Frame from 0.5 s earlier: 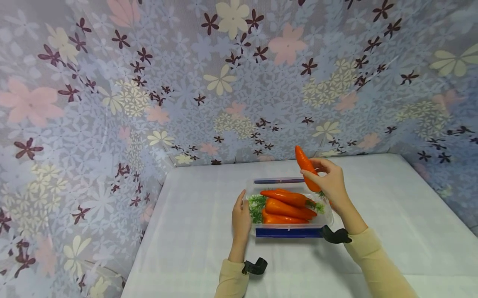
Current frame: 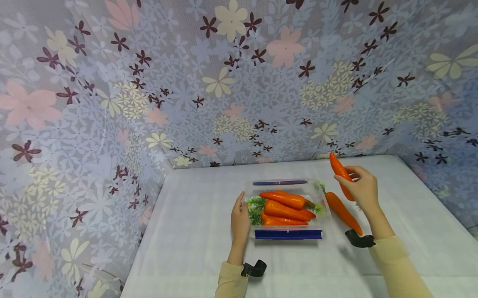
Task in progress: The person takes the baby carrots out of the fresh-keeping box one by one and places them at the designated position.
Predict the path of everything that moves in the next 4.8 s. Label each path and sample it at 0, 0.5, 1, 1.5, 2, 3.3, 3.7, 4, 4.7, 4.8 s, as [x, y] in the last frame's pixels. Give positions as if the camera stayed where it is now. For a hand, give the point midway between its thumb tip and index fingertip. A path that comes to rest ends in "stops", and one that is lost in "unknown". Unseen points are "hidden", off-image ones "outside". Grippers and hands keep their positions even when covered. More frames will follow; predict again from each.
orange carrot with green leaves: [342, 175] [353, 202] [355, 207] [353, 208] [358, 206] stops
orange carrot with green leaves: [285, 199] [285, 199] [285, 199] [285, 199] [285, 199] [283, 197] [282, 195] [285, 187] [323, 170] [335, 170]
right hand: [343, 172] [354, 198] [354, 203] [354, 197] [325, 184] [293, 197] [292, 195] [296, 188] [334, 173] [346, 173]

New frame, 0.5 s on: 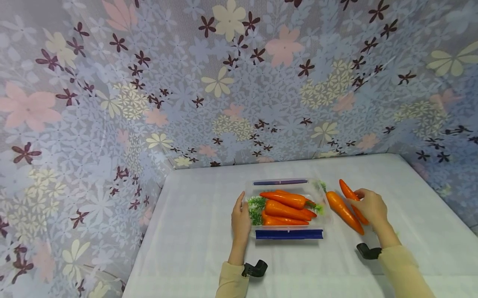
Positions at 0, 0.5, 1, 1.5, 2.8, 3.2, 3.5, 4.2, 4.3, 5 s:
orange carrot with green leaves: [285, 199] [285, 199] [285, 199] [285, 199] [283, 196] [282, 195] [285, 186] [324, 169] [335, 169] [370, 189]
right hand: [355, 198] [355, 202] [355, 196] [326, 183] [293, 196] [293, 195] [296, 187] [334, 172] [346, 172] [382, 192]

